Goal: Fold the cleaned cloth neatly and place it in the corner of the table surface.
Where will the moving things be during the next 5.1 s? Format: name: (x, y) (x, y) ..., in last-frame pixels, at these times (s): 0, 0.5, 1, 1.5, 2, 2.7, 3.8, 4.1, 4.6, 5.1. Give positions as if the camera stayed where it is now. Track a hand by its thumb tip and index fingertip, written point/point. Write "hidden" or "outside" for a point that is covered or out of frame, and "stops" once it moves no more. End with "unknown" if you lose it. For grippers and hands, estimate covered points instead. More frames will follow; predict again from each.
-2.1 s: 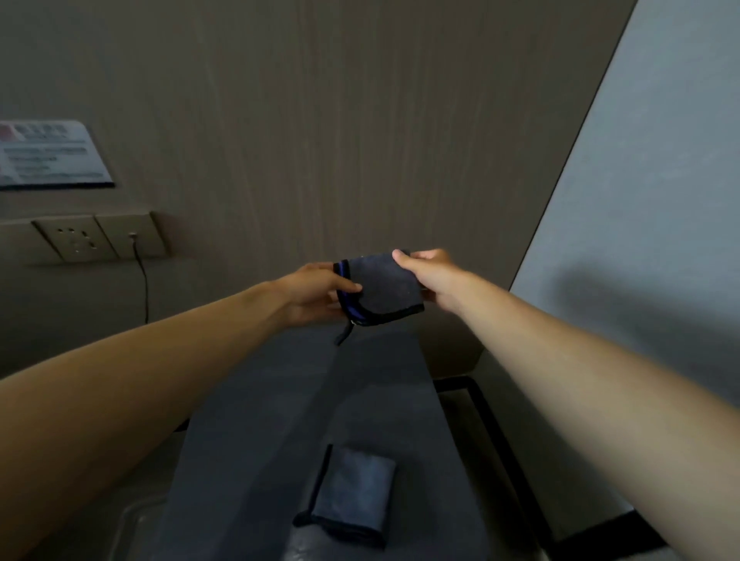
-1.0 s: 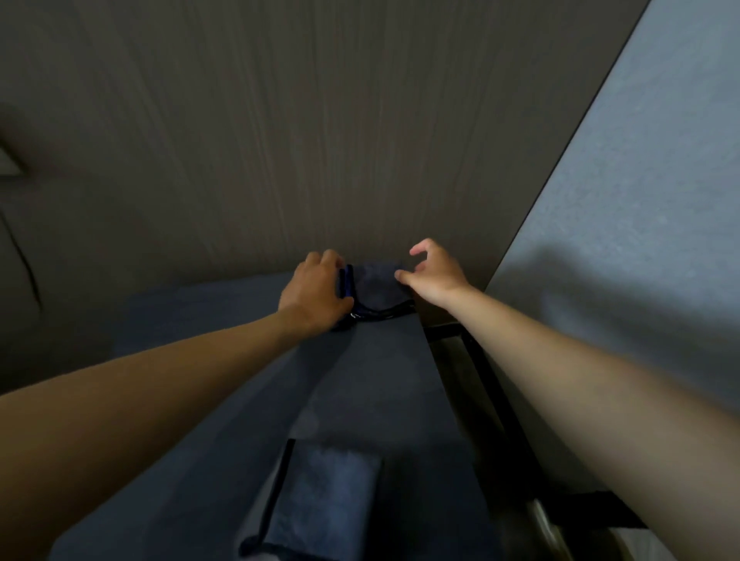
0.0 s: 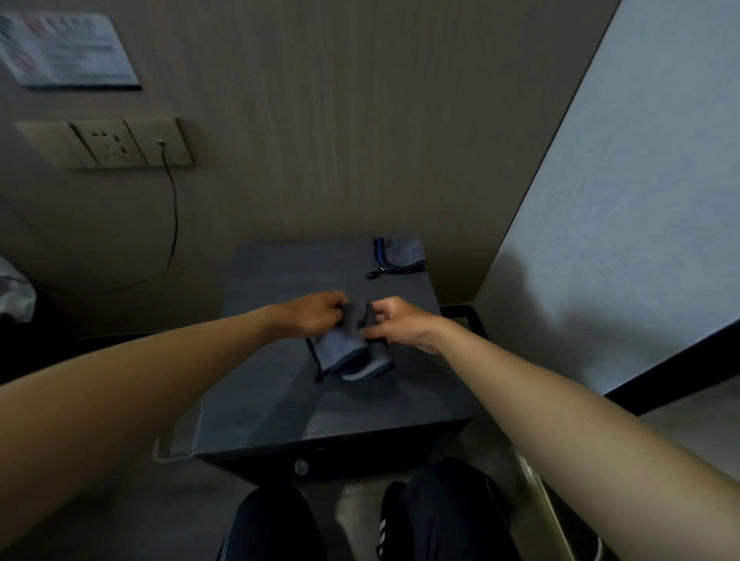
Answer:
gray and blue cloth with black trim: (351, 341) (366, 328) (391, 384) (399, 380) (397, 318) (397, 324) (309, 409) (270, 411) (288, 368) (324, 296)
left hand: (341, 311)/(342, 321) (337, 339)/(351, 325) (381, 406)/(371, 389) (395, 394)/(377, 349) (391, 333)/(376, 295) (390, 338)/(377, 302) (293, 440)/(279, 384) (253, 442)/(240, 387) (273, 383)/(260, 339) (310, 306)/(299, 272)
right hand: (360, 335)/(353, 324) (396, 327)/(391, 322) (408, 414)/(411, 386) (396, 366)/(438, 347) (395, 308)/(429, 291) (395, 317)/(427, 298) (299, 404)/(346, 375) (257, 402)/(305, 374) (277, 357)/(325, 338) (316, 287)/(353, 271)

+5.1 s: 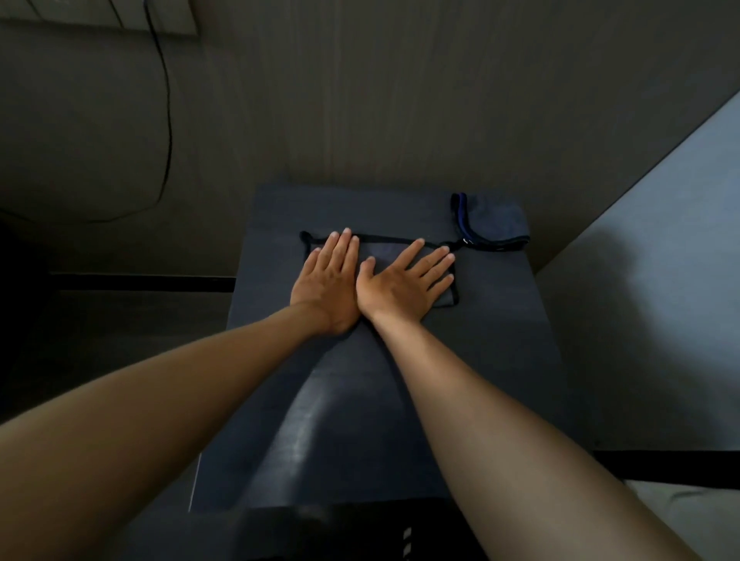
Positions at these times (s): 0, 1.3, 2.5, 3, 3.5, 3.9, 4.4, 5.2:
gray and blue cloth with black trim: (491, 222) (491, 222) (491, 222) (491, 222) (491, 222) (491, 222) (491, 222) (532, 249)
gray and blue cloth with black trim: (379, 271) (305, 198) (312, 344) (332, 263) (345, 200) (382, 194) (422, 208) (482, 229)
left hand: (363, 285)/(351, 234) (290, 215)/(276, 175) (303, 391)/(283, 334) (327, 291)/(311, 242) (339, 218)/(321, 178) (393, 215)/(387, 169) (425, 215)/(426, 184) (490, 242)/(494, 209)
right hand: (373, 258)/(425, 240) (296, 189)/(337, 171) (302, 344)/(344, 304) (322, 259)/(368, 230) (338, 192)/(377, 174) (384, 174)/(396, 181) (449, 171)/(456, 152) (513, 219)/(511, 229)

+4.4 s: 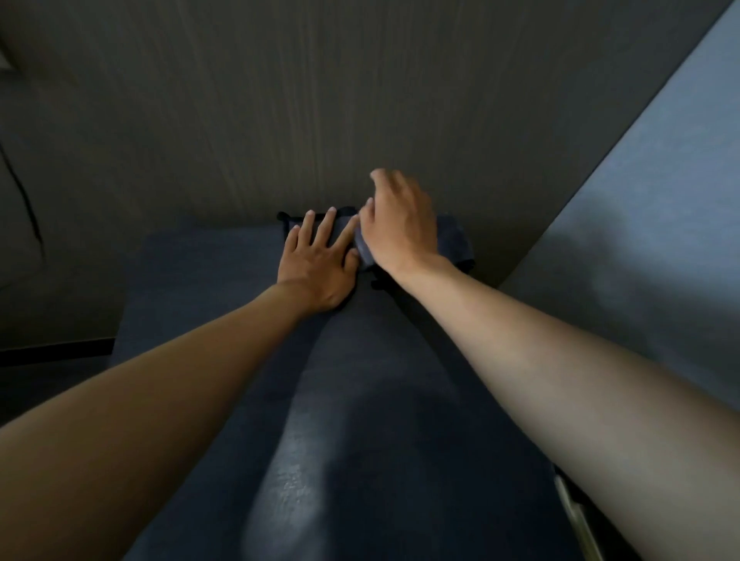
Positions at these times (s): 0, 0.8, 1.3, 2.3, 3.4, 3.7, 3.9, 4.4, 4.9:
gray and blue cloth with black trim: (437, 246) (485, 273) (549, 218) (564, 215) (491, 250) (454, 221) (429, 229) (429, 239) (426, 235)
gray and blue cloth with black trim: (351, 241) (424, 257) (448, 256) (466, 287) (504, 437) (485, 402) (483, 400) (470, 377) (460, 359)
left hand: (355, 249)/(353, 212) (434, 272)/(434, 232) (470, 266)/(467, 227) (496, 309)/(485, 290) (508, 457)/(497, 393) (483, 418)/(474, 358) (483, 417)/(474, 358) (473, 391)/(464, 335) (465, 375)/(456, 322)
right hand: (371, 196)/(377, 172) (460, 240)/(462, 250) (576, 203)/(586, 195) (582, 193)/(614, 188) (483, 214)/(495, 218) (451, 183)/(460, 188) (435, 212)/(448, 211) (441, 228)/(462, 210) (459, 210)/(486, 214)

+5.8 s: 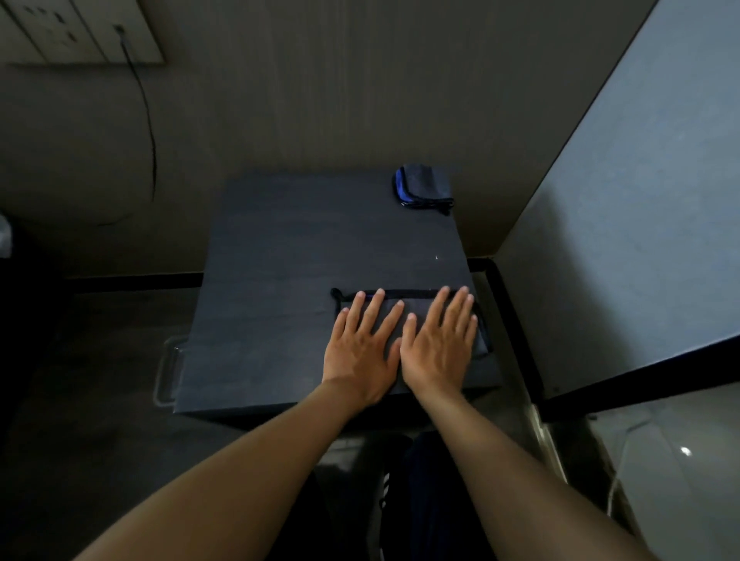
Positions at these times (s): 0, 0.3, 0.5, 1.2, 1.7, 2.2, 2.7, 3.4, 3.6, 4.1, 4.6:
gray and blue cloth with black trim: (410, 325) (398, 364) (391, 359) (398, 260) (436, 277) (448, 323) (464, 369) (448, 346) (441, 287) (431, 236) (411, 223)
left hand: (401, 336)/(397, 297) (385, 376)/(384, 333) (379, 371)/(375, 327) (393, 270)/(387, 241) (442, 280)/(440, 250) (468, 337)/(461, 295) (480, 403)/(476, 340) (448, 299)/(470, 294) (417, 249)/(436, 234) (377, 236)/(417, 197) (378, 190)/(382, 184)
right hand: (414, 316)/(451, 291) (398, 355)/(445, 331) (391, 344)/(436, 318) (401, 250)/(428, 225) (443, 276)/(477, 255) (464, 326)/(475, 319) (493, 355)/(490, 378) (460, 307)/(453, 320) (471, 270)/(465, 271) (455, 180)/(442, 184) (440, 169)/(446, 175)

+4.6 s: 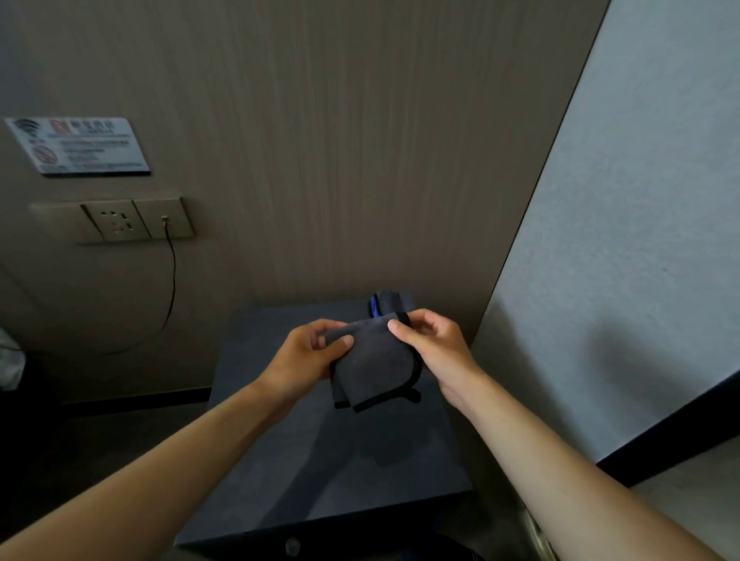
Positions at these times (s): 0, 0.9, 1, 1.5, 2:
gray and blue cloth with black trim: (373, 360) (385, 341) (387, 341) (393, 342) (396, 339)
left hand: (350, 339)/(353, 332) (365, 347)/(358, 350) (368, 346)/(357, 351) (382, 346)/(369, 344) (386, 332)/(379, 315)
right hand: (390, 323)/(395, 324) (406, 334)/(405, 323) (409, 336)/(409, 325) (412, 335)/(420, 329) (408, 322)/(419, 311)

